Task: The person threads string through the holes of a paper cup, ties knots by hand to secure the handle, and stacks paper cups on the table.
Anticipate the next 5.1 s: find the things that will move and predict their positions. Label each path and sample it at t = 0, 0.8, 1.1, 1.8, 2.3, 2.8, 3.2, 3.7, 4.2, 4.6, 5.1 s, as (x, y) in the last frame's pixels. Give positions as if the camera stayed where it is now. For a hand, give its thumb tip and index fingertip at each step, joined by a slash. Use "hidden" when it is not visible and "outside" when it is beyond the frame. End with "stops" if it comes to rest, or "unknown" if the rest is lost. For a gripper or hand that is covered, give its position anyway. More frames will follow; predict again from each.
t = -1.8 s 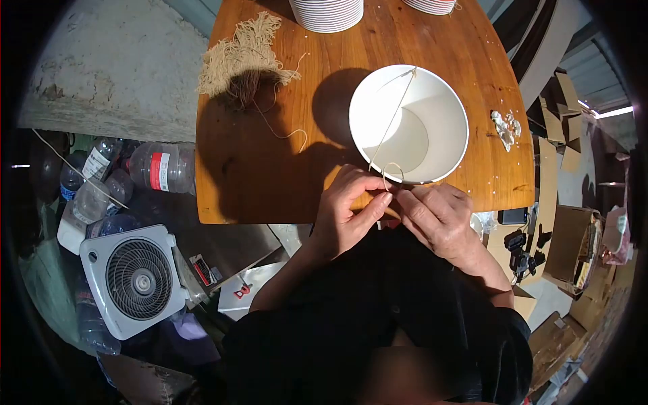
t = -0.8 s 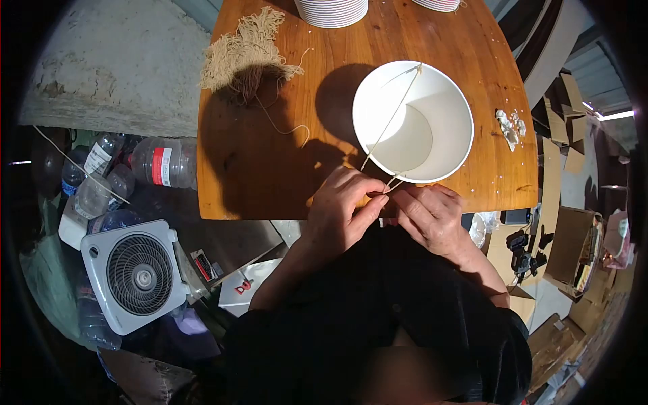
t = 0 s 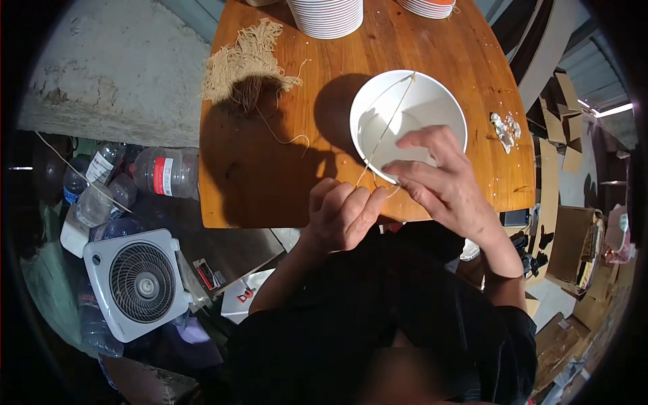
piece of beige twine: (379, 145) (386, 142) (385, 143) (384, 142) (382, 143) (387, 143) stops
left hand: (372, 199)/(380, 188) (382, 199)/(383, 194) (390, 200)/(385, 195) (385, 195)/(382, 191) (383, 196)/(384, 191) (385, 200)/(391, 189) (389, 203)/(395, 192) (389, 198)/(393, 193) (387, 201)/(385, 198) (387, 201)/(388, 197) (387, 198)/(383, 196)
right hand: (411, 183)/(398, 169) (400, 186)/(405, 176) (402, 192)/(410, 178) (398, 199)/(401, 187) (399, 207)/(396, 192) (402, 203)/(403, 187) (398, 198)/(405, 189) (397, 204)/(401, 194) (403, 200)/(405, 190) (402, 195)/(402, 184) (408, 183)/(412, 175)

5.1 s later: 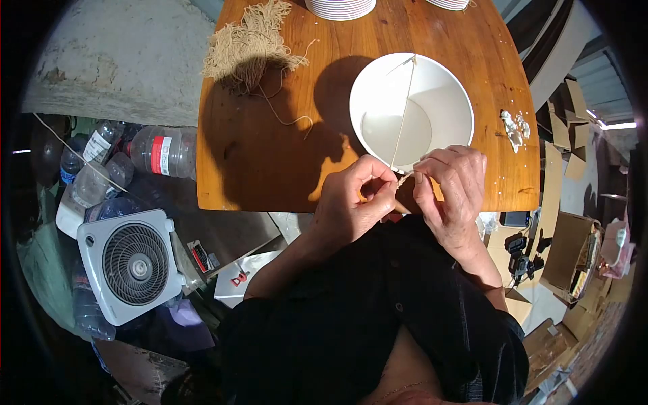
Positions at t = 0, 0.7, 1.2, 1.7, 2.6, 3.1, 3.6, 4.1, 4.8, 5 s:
left hand: (392, 188)/(389, 185) (397, 201)/(399, 176) (402, 187)/(402, 175) (399, 187)/(399, 175) (398, 189)/(401, 172) (399, 188)/(404, 175) (400, 190)/(405, 178) (398, 188)/(399, 178) stops
right hand: (416, 173)/(422, 166) (415, 173)/(420, 162) (416, 173)/(419, 162) (418, 170)/(421, 161) (408, 190)/(415, 180) stops

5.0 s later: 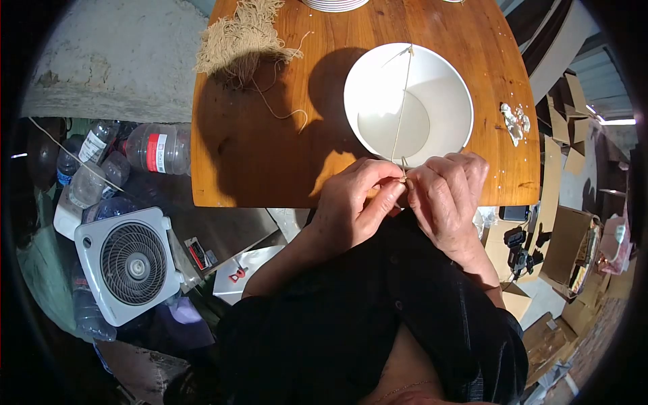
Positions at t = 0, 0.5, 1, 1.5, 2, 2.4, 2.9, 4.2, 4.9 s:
orange paper cup with white inside: (408, 106) (407, 106) (405, 107) (409, 106) (413, 105) (412, 106) (403, 110) (395, 127) (397, 118)
piece of beige twine: (399, 125) (400, 126) (399, 125) (401, 126) (403, 126) (393, 125) (381, 131) (416, 158) (399, 123)
left hand: (395, 185)/(397, 176) (392, 181)/(395, 184) (395, 184)/(395, 185) (393, 175)/(399, 175) (397, 185)/(398, 175) (390, 179)/(392, 173) (383, 194)/(382, 191) (427, 149)/(411, 143) (410, 105)/(382, 105)
right hand: (409, 183)/(417, 171) (407, 179)/(409, 163) (405, 174)/(408, 165) (409, 170)/(414, 160) (414, 165)/(418, 159) (416, 164)/(418, 158) (412, 168)/(414, 154) (417, 176)/(423, 171) (423, 181)/(424, 183)

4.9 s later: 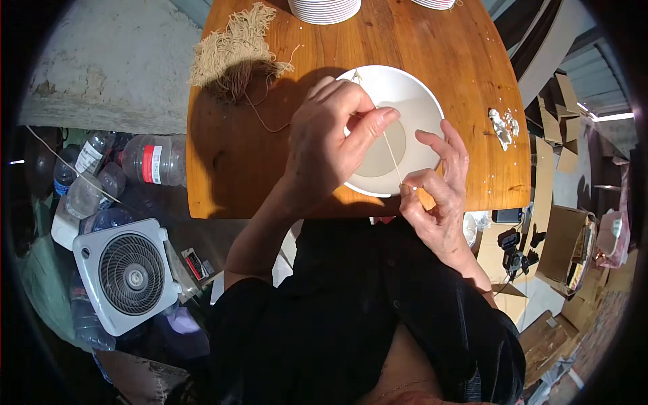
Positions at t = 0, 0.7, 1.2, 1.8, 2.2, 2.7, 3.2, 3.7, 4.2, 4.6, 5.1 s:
orange paper cup with white inside: (383, 132) (378, 123) (395, 110) (433, 29) outside outside outside outside stops
piece of beige twine: (385, 137) (373, 118) (324, 100) (411, 45) hidden hidden hidden hidden hidden hidden hidden
left hand: (394, 119)/(367, 121) (378, 98)/(354, 96) (318, 75)/(302, 88) (386, 85)/(384, 62) (386, 81)/(382, 62) (373, 80)/(370, 68) (370, 78)/(367, 68) (370, 77)/(367, 69) (367, 75)/(365, 67) (366, 72)/(362, 67) (365, 70)/(363, 65)
right hand: (410, 191)/(410, 193) (405, 183)/(408, 174) (436, 166)/(439, 154) (465, 59)/(472, 47) outside outside outside outside outside unknown

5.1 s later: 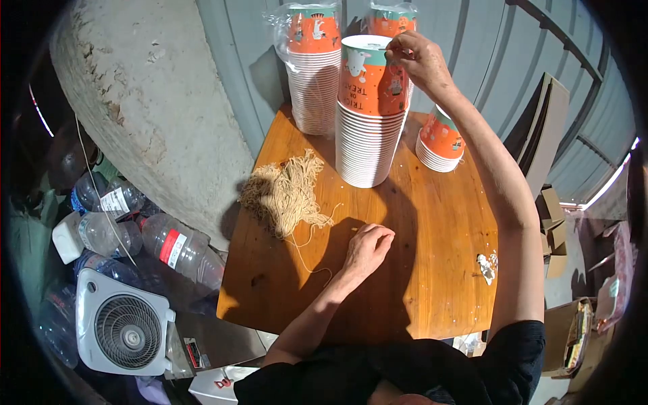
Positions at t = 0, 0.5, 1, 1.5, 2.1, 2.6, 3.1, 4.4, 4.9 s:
orange paper cup with white inside: (374, 75) (405, 29) (442, 200) (376, 261) (398, 307) (396, 306) (394, 297) (410, 263) (410, 263)
left hand: (391, 237)/(390, 233) (388, 234)/(387, 229) (414, 266)/(395, 227) (373, 310)/(373, 302) (383, 296)/(385, 290) (402, 298)/(406, 288) (404, 321)/(409, 310) outside outside
right hand: (388, 52)/(390, 49) (465, 16)/(464, 12) (477, 234)/(467, 225) (422, 288)/(415, 288) (450, 284)/(450, 273) (426, 305)/(423, 297) (420, 317)/(417, 310) (415, 329)/(415, 324) (422, 330)/(421, 329)

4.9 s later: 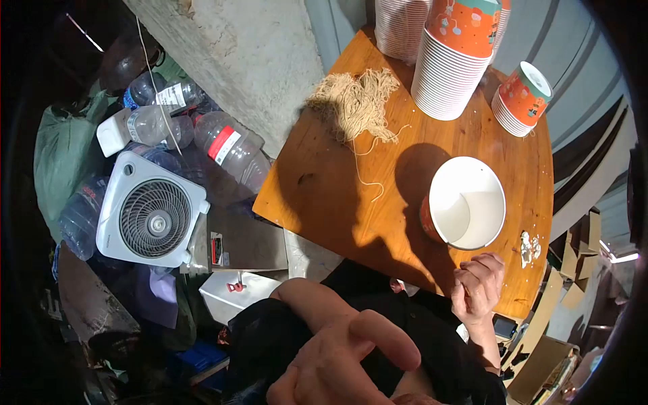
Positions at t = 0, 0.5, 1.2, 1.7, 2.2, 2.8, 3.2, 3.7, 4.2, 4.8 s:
piece of beige twine: hidden hidden hidden hidden (295, 9) (426, 245) (435, 257) (437, 260) (423, 255) (438, 253)
left hand: outside (372, 216)/(374, 211) (343, 98)/(338, 102) (327, 40)/(328, 42) outside (424, 247)/(425, 241) (430, 258)/(431, 256) (434, 266)/(439, 252) (428, 237)/(433, 238) (435, 242)/(443, 238)
right hand: (458, 277)/(459, 273) (460, 273)/(461, 269) (471, 270)/(475, 266) (468, 267)/(471, 265) (454, 267)/(457, 265) (443, 265)/(460, 233) (445, 264)/(448, 253) (445, 261)/(450, 255) (451, 285)/(449, 273) (450, 295)/(456, 283)

